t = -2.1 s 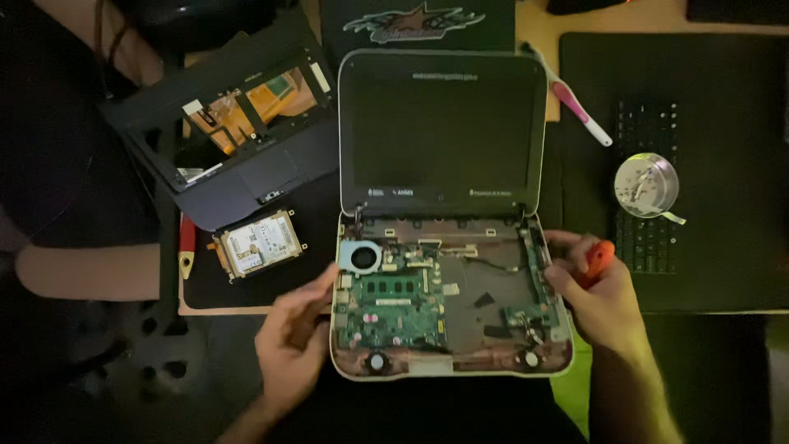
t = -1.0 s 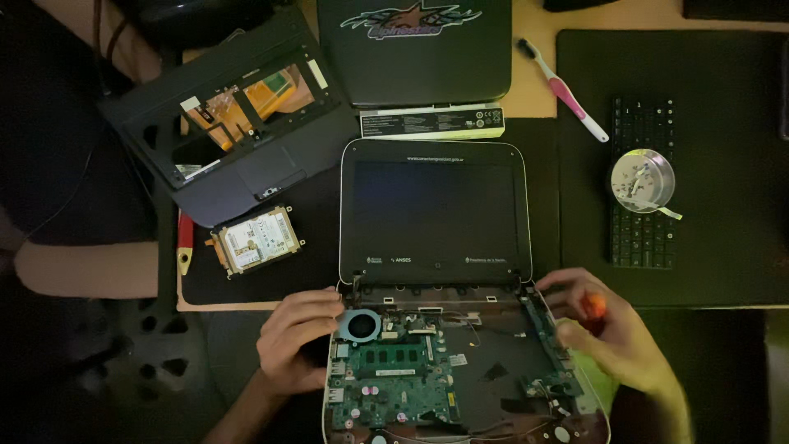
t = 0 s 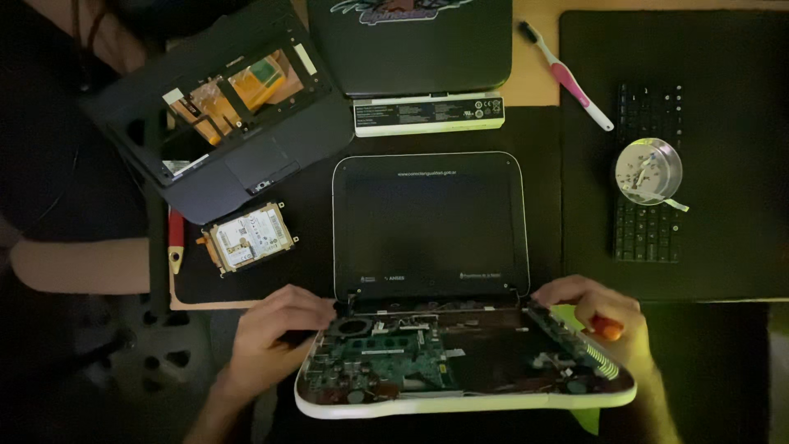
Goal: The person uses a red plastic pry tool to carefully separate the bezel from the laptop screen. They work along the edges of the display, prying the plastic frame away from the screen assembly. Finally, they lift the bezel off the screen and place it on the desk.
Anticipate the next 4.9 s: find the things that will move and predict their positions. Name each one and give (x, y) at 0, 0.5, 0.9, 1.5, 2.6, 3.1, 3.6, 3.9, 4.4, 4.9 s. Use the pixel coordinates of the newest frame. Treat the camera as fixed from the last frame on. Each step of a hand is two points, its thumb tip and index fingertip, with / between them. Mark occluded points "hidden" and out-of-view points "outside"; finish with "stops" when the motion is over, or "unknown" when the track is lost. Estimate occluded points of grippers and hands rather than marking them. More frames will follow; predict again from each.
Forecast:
orange-red screwdriver: (604, 328) (577, 300) (580, 304) (597, 292) (554, 293) (542, 297) (548, 296) (544, 293) (553, 296) (547, 291)
left hand: (331, 334)/(330, 327) (321, 307)/(336, 269) (329, 335)/(331, 249) (334, 299)/(337, 248) (343, 270)/(348, 264) stops
right hand: (554, 332)/(583, 334) (570, 314)/(565, 318) (573, 338)/(535, 314) (579, 301)/(549, 284) (519, 301)/(531, 289) (525, 314)/(538, 300) (559, 298)/(528, 285) (561, 301)/(533, 288) (581, 305)/(549, 282) (579, 286)/(536, 289)

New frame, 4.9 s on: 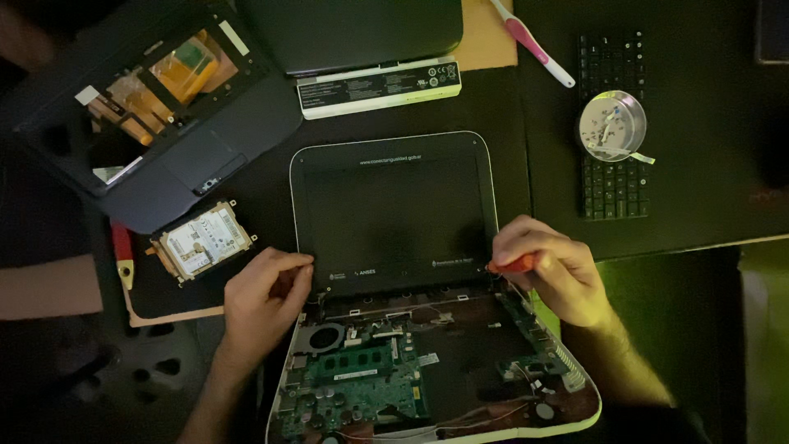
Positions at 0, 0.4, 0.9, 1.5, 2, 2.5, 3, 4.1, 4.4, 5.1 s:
orange-red screwdriver: (513, 264) (515, 256) (524, 247) (518, 253) (521, 253) (596, 200) (655, 145) (572, 201) (539, 197) (291, 113)
round metal dish of screws: (613, 126) (613, 126) (613, 126) (613, 126) (613, 126) (613, 126) (613, 126) (580, 126) (538, 128) (518, 134)
left hand: (309, 266)/(312, 259) (309, 267)/(313, 260) (309, 267)/(311, 259) (310, 266)/(312, 260) (308, 267)/(311, 259) (308, 270)/(310, 263) (308, 269)/(311, 263) (309, 268)/(311, 261) (309, 271)/(311, 262) (302, 214)/(302, 213)
right hand: (543, 256)/(503, 262) (546, 245)/(496, 235) (554, 239)/(513, 237) (542, 250)/(506, 243) (549, 251)/(509, 245) (652, 205)/(608, 184) (641, 147)/(633, 129) (554, 162)/(563, 154) (514, 171)/(532, 154) (287, 146)/(282, 81)

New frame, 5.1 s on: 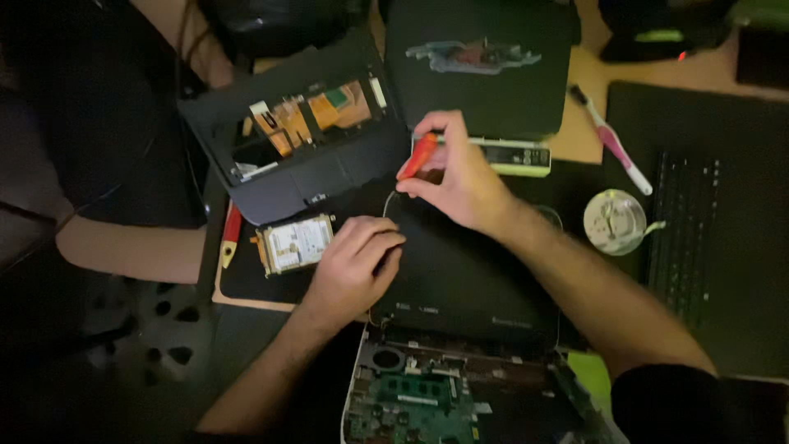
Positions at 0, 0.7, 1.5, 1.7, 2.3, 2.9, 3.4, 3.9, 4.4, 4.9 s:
orange-red screwdriver: (417, 159) (407, 167) (400, 176) (400, 178) (399, 175) (402, 174) (404, 173) (399, 171) stops
laptop hard drive in metal caddy: (296, 244) (296, 244) (312, 245) (342, 249) hidden hidden hidden hidden hidden hidden
left hand: (401, 242)/(403, 241) (391, 245)/(399, 238) (342, 255)/(317, 208) (368, 256)/(346, 215) (396, 253)/(397, 221) (397, 252)/(402, 226) stops
right hand: (403, 184)/(419, 133) (400, 183)/(404, 146) (403, 176)/(389, 159) (392, 182)/(386, 167) (401, 168)/(389, 153) (400, 164)/(389, 160) (401, 168)/(393, 150) (413, 148)/(384, 150) stops

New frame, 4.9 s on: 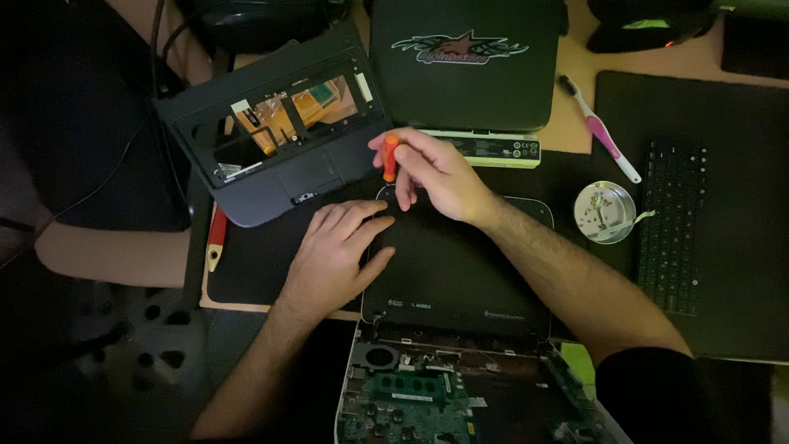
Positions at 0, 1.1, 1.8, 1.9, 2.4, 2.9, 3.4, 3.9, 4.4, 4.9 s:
orange-red screwdriver: (390, 162) (392, 162) (390, 161) (397, 157) (404, 153) (614, 176) (650, 181) (589, 192) stops
right hand: (400, 147)/(375, 147) (406, 144)/(377, 138) (399, 153)/(373, 133) (392, 164)/(381, 136) (407, 144)/(384, 136) (570, 191)/(575, 178) (618, 187)/(624, 182) (563, 203)/(595, 173) (575, 194)/(585, 160) (591, 189)/(585, 168)

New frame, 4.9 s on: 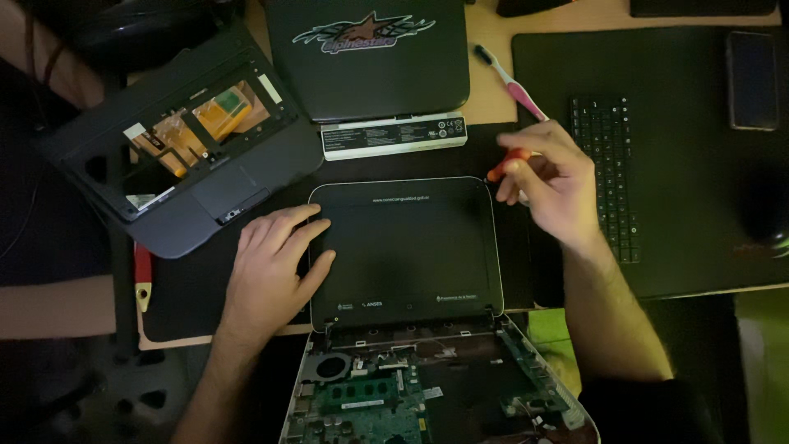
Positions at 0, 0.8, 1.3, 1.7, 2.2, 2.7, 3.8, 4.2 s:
orange-red screwdriver: (509, 163) (506, 161) (503, 160) (502, 156) (505, 160) (505, 158) (511, 150) (585, 131)
right hand: (512, 159)/(503, 138) (532, 138)/(499, 145) (517, 145)/(502, 141) (520, 145)/(498, 136) (520, 144)/(507, 140) (529, 139)/(497, 134) (529, 142)/(505, 125) (553, 147)/(588, 115)

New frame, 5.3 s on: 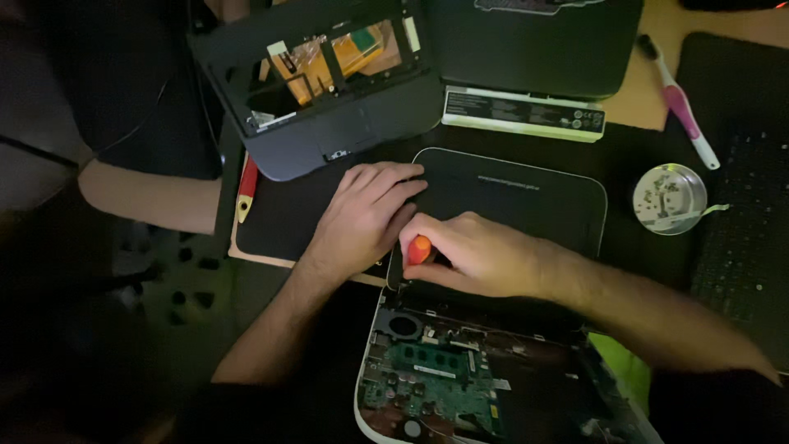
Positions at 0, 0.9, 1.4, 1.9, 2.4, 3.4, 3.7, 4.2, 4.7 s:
orange-red screwdriver: (417, 253) (418, 272) (413, 281) (411, 286) (413, 278) (407, 299) (407, 290) stops
right hand: (406, 274)/(415, 251) (409, 284)/(404, 266) (409, 300)/(394, 282) (412, 291)/(396, 290) (412, 274)/(395, 293) (406, 293)/(387, 305) (404, 292)/(386, 294) (411, 289)/(383, 275) (402, 289)/(391, 294)

